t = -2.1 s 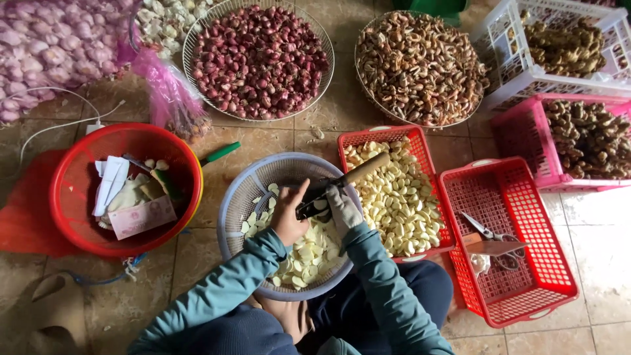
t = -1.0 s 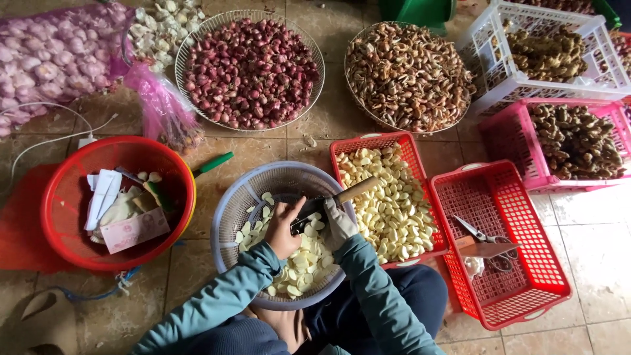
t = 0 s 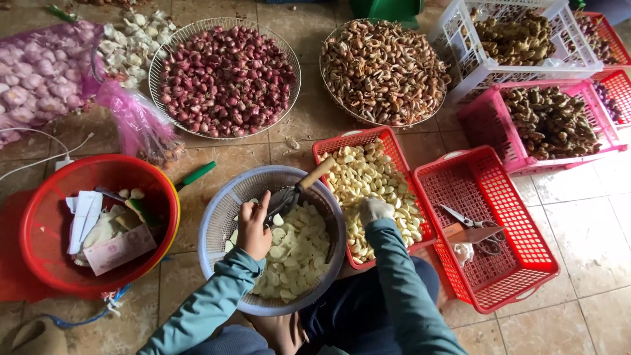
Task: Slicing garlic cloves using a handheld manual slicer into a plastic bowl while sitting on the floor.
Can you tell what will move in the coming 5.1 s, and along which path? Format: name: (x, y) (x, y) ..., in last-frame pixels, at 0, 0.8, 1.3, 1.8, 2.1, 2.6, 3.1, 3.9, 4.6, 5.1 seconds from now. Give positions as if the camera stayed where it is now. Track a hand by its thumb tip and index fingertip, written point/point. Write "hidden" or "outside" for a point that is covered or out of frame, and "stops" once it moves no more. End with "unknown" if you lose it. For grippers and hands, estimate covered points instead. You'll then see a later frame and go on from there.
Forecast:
black handheld slicer with wooden handle: (288, 195) (297, 199) (320, 216) (312, 211) (311, 214) (308, 212) (284, 203) (306, 209) stops
left hand: (266, 230)/(270, 193) (276, 235)/(277, 197) (297, 249)/(299, 208) (287, 243)/(294, 205) (285, 245)/(294, 207) (283, 247)/(291, 205) (284, 241)/(271, 203) (288, 243)/(286, 204) (280, 240)/(286, 202) (279, 243)/(286, 205)
right hand: (359, 205)/(359, 203) (355, 204)/(353, 199) (322, 213)/(316, 210) (309, 210)/(305, 215) (310, 210)/(306, 221) (307, 222)/(309, 223) (351, 184)/(355, 176) (313, 203)/(307, 203) (301, 204)/(300, 209) (302, 201)/(303, 211)

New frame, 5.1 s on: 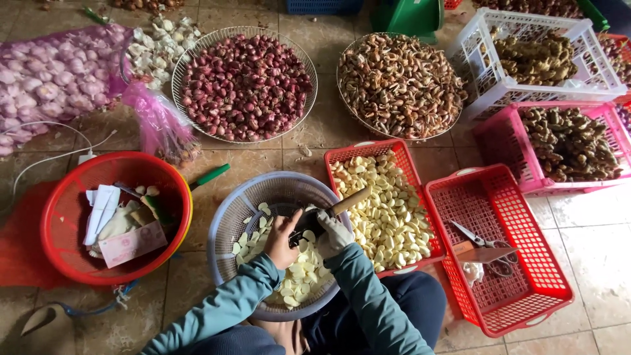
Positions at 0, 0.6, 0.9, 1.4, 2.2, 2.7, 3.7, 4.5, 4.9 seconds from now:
black handheld slicer with wooden handle: (318, 218) (304, 204) (305, 208) (322, 217) (319, 218) (320, 221) (310, 210) (326, 224) (320, 221)
left hand: (292, 248)/(301, 211) (278, 234)/(286, 201) (282, 237)/(288, 202) (312, 252)/(306, 212) (296, 250)/(300, 211) (297, 251)/(303, 213) (281, 237)/(292, 206) (307, 257)/(309, 218) (297, 251)/(303, 215)
right hand: (317, 208)/(318, 219) (380, 208)/(380, 204) (382, 213)/(380, 210) (321, 235)/(319, 218) (314, 214)/(312, 217) (322, 212)/(321, 212) (318, 241)/(320, 222) (338, 220)/(328, 216) (309, 235)/(314, 223)

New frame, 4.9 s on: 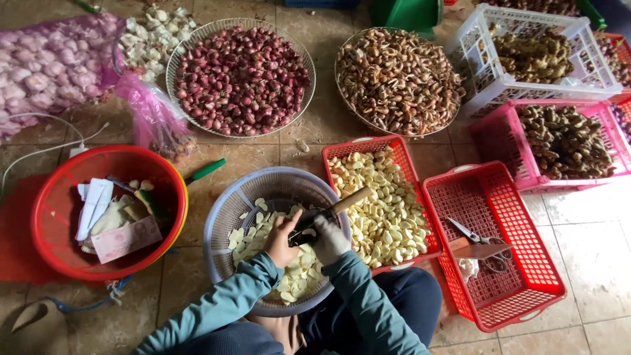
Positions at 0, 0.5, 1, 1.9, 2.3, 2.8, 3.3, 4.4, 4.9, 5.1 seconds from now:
black handheld slicer with wooden handle: (318, 217) (316, 217) (318, 218) (317, 218) (304, 207) (329, 229) (320, 220) stops
left hand: (295, 247)/(301, 210) (293, 247)/(299, 209) (292, 248)/(301, 211) (289, 245)/(298, 210) (281, 237)/(288, 203) (313, 253)/(313, 218) (296, 251)/(303, 214) stops
right hand: (307, 230)/(312, 218) (316, 211)/(312, 222) (316, 210)/(314, 215) (311, 224)/(311, 236) (382, 236)/(388, 229) (334, 228)/(326, 222) (318, 219)/(315, 230) stops

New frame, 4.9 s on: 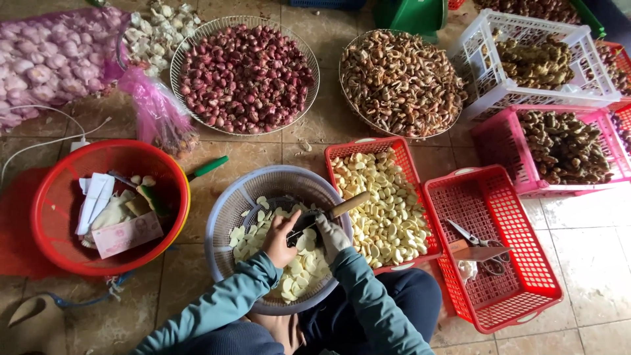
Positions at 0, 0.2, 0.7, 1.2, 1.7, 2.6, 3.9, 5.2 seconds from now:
black handheld slicer with wooden handle: (317, 219) (317, 219) (301, 207) (329, 226) (323, 223) (321, 220) (320, 222) (302, 210)
left hand: (292, 248)/(301, 212) (291, 249)/(302, 212) (281, 241)/(283, 200) (309, 254)/(316, 211) (298, 253)/(307, 214) (296, 251)/(304, 212) (295, 253)/(303, 212) (292, 242)/(283, 203)
right hand: (317, 214)/(313, 226) (320, 214)/(315, 224) (379, 225)/(385, 221) (347, 225)/(342, 215) (324, 218)/(320, 219) (318, 216)/(315, 228) (320, 224)/(313, 229) (391, 227)/(394, 223)

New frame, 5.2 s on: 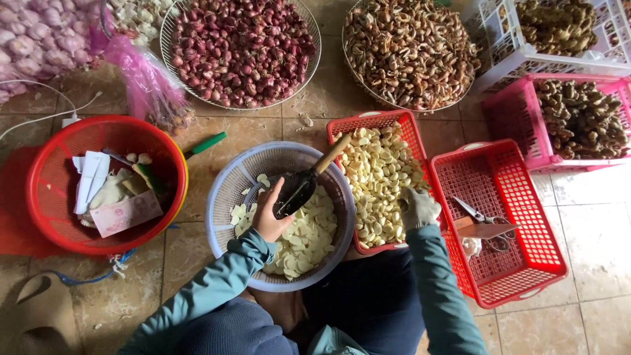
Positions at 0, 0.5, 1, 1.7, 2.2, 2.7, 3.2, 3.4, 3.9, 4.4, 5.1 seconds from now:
black handheld slicer with wooden handle: (303, 186) (305, 191) (315, 204) (321, 207) (309, 190) (307, 192) (304, 187) (321, 208) (305, 188) (283, 176) (246, 176)
left hand: (293, 218)/(283, 179) (294, 223)/(286, 183) (301, 235)/(299, 195) (308, 242)/(305, 200) (310, 227)/(299, 186) (304, 228)/(293, 188) (301, 224)/(290, 184) (309, 238)/(305, 195) (294, 223)/(287, 182) (270, 218)/(260, 175) (256, 205)/(226, 178)
right hand: (395, 203)/(399, 199) (345, 226)/(344, 222) (315, 226)/(316, 219) (323, 208)/(327, 213) (312, 215)/(316, 215) (311, 215)/(314, 215) (314, 213)/(313, 217) (312, 215)/(311, 216) (308, 216)/(308, 204) (284, 186)/(287, 181) (314, 133)/(306, 124)

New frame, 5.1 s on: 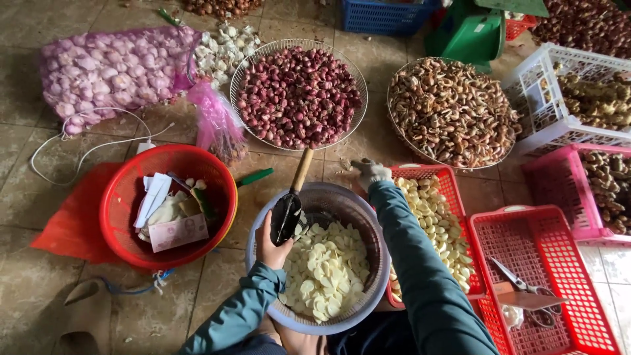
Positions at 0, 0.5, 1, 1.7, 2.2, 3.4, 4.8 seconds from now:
black handheld slicer with wooden handle: (290, 207) (301, 192) (289, 198) (303, 210) (354, 237) (352, 229) (355, 234)
left hand: (295, 236)/(272, 206) (296, 225)/(283, 192) (292, 230)/(273, 196) (300, 243)/(286, 208) (336, 266)/(336, 225) (323, 255)/(336, 220) (321, 258)/(337, 223)
right hand: (356, 174)/(348, 165) (307, 197)/(309, 197) (361, 175)/(360, 178) (396, 206)/(397, 205) (363, 235)/(364, 225) (351, 223)/(347, 235) (347, 231)/(352, 245)

